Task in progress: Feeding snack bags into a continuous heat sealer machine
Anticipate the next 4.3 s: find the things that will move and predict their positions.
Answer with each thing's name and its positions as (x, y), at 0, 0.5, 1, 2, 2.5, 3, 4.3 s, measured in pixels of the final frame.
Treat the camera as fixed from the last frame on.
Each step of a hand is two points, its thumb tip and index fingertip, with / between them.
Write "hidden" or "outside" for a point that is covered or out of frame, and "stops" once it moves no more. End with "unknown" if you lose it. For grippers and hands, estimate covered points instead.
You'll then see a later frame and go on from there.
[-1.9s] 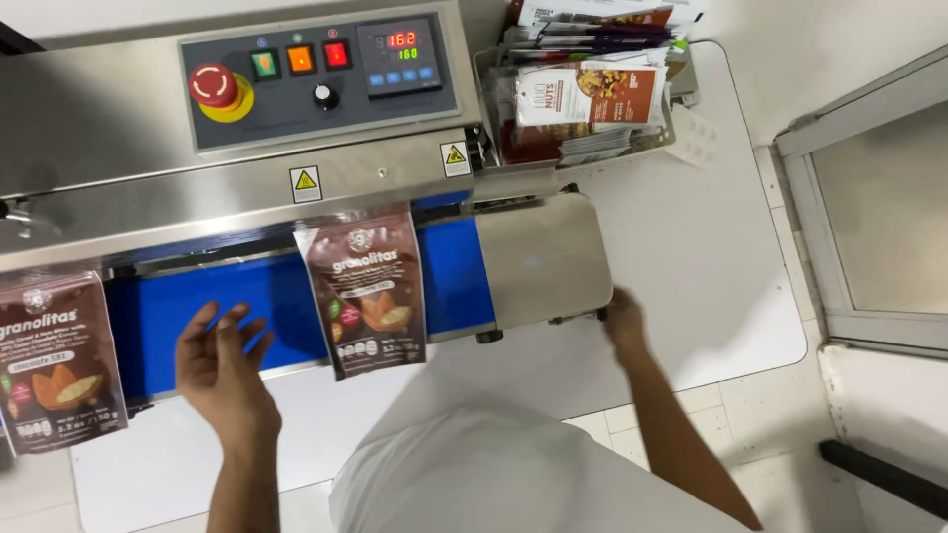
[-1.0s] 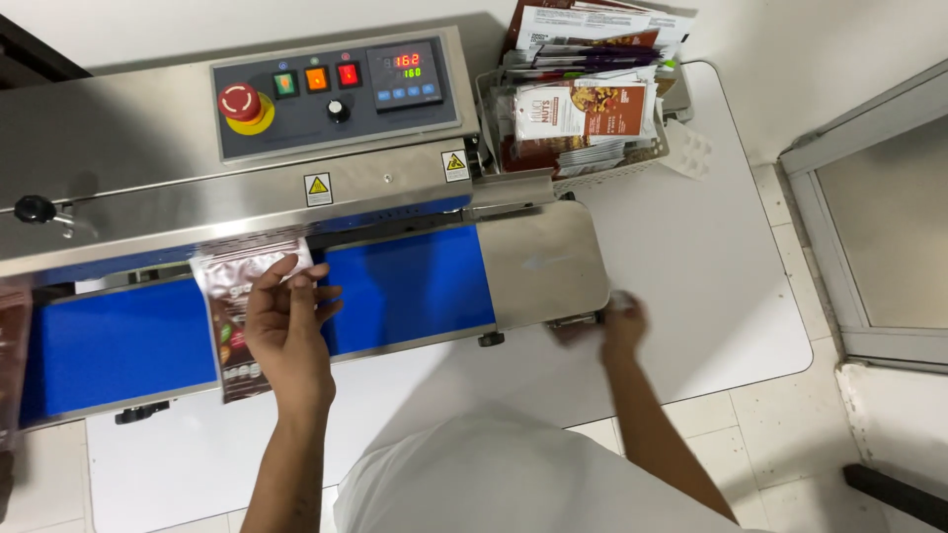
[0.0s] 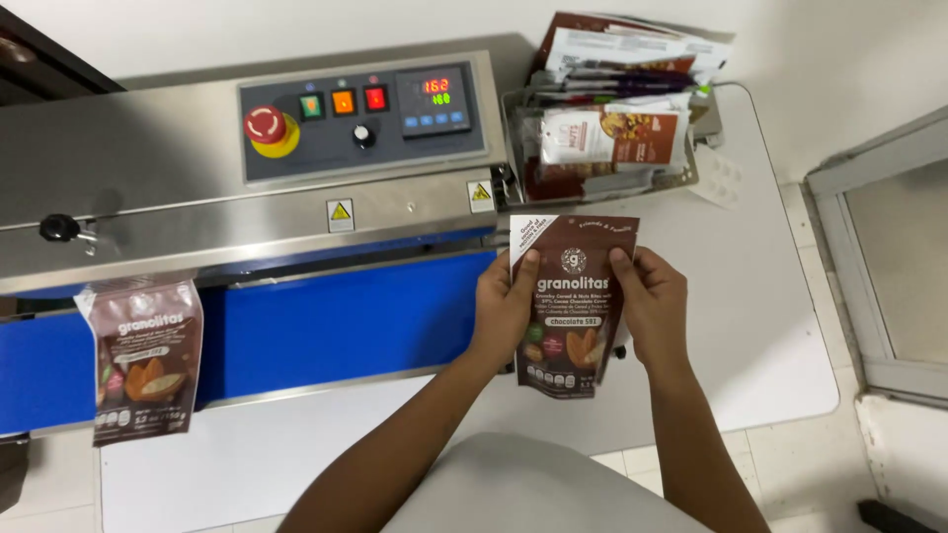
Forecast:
brown granolitas snack bag: (570, 306) (489, 301) (418, 301) (232, 256) hidden hidden hidden
left hand: (538, 246)/(549, 262) (436, 247)/(448, 255) (299, 275)/(309, 271) (269, 501)/(302, 450) (310, 494)/(327, 437) outside outside/(402, 528)
right hand: (615, 245)/(600, 258) (497, 234)/(493, 242) (457, 262)/(463, 240) outside outside outside outside

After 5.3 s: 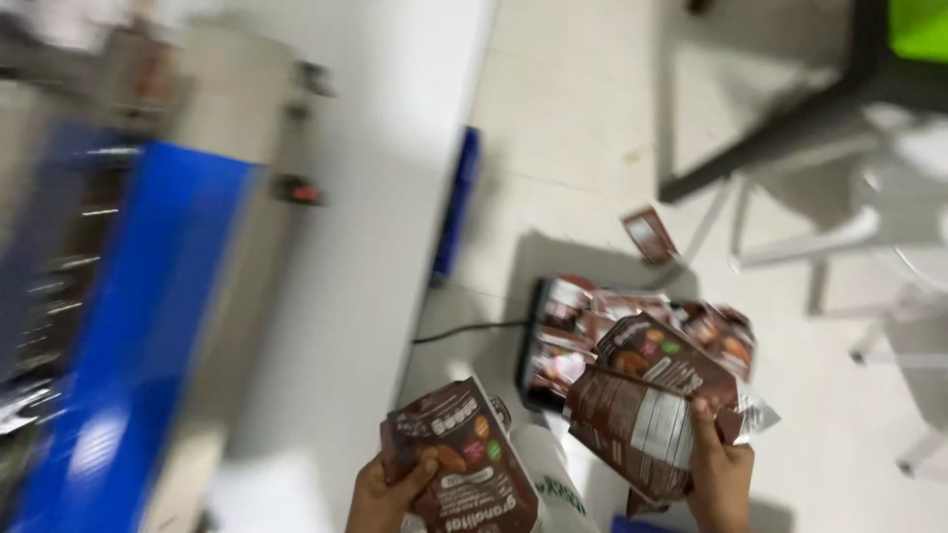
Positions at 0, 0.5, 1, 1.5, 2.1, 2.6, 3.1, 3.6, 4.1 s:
brown granolitas snack bag: (459, 462) (340, 291) (388, 238) (371, 205) (211, 112) outside outside outside (160, 44)
brown granolitas snack bag: hidden hidden (365, 161) (377, 146) stops
brown granolitas snack bag: (674, 360) outside outside stops
brown granolitas snack bag: (634, 429) (395, 72) (254, 44) stops
left hand: (440, 455)/(450, 460) (322, 287)/(322, 281) (375, 277)/(372, 280) (382, 248)/(376, 232) (327, 161)/(228, 143) (58, 139)/(138, 147) (100, 144)/(189, 153) (103, 67)/(68, 90) (104, 58)/(136, 63)
right hand: (700, 403)/(693, 427) (456, 54)/(451, 54) (375, 198)/(391, 176) (436, 189)/(433, 162) (161, 34)/(145, 35) (144, 73)/(81, 42) (199, 56)/(145, 57) (164, 49)/outside (160, 33)/(197, 64)

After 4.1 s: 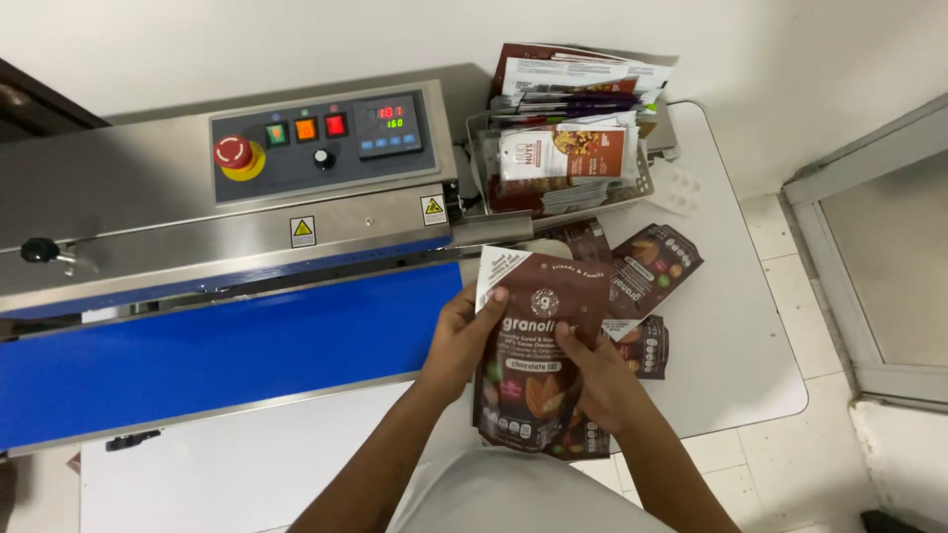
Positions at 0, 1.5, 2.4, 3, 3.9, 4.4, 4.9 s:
brown granolitas snack bag: (536, 348) (15, 417) (15, 417) (15, 417) (15, 417) (15, 417) hidden
brown granolitas snack bag: (581, 437) (581, 437) (516, 378) (490, 298) (98, 397) stops
brown granolitas snack bag: (640, 348) (640, 348) (640, 348) (640, 348) (640, 348) (611, 382) (519, 334)
left hand: (506, 287)/(516, 289) (300, 402)/(295, 392) (532, 362)/(529, 326) (473, 254)/(480, 276) (301, 347)/(287, 330) (614, 405)/(619, 336) (504, 280)/(513, 305)
right hand: (548, 316)/(541, 321) (608, 402)/(616, 403) (550, 332)/(544, 312) (528, 246)/(525, 274) (647, 323)/(676, 309) (622, 391)/(596, 362) (549, 278)/(546, 281)

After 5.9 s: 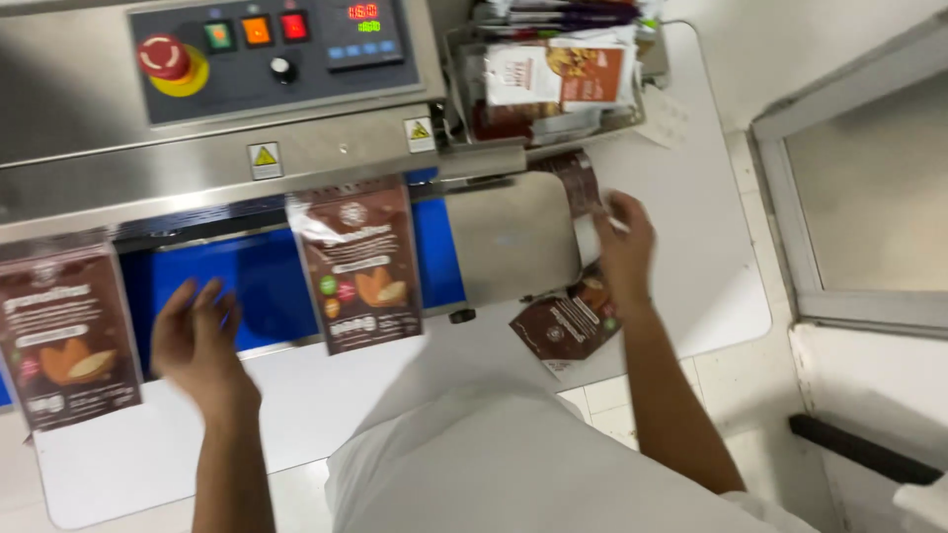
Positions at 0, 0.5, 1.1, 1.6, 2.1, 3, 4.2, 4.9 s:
brown granolitas snack bag: (570, 318) (679, 228) (512, 265) (487, 243) (44, 328) stops
brown granolitas snack bag: (575, 181) (575, 181) (575, 181) (575, 181) (575, 181) (530, 216) (412, 258) (315, 262)
left hand: (202, 296)/(190, 287) (541, 352)/(541, 319) (502, 217)/(502, 240) (440, 198)/(453, 207) (297, 225)/(300, 219) (482, 231)/(483, 219) (336, 205)/(348, 206) (267, 407)/(275, 387)
right hand: (595, 208)/(605, 194) (750, 254)/(758, 255) (553, 214)/(543, 212) (509, 175)/(503, 190) (502, 170)/(503, 157) (633, 249)/(624, 239) (412, 196)/(408, 193) (465, 320)/(460, 306)

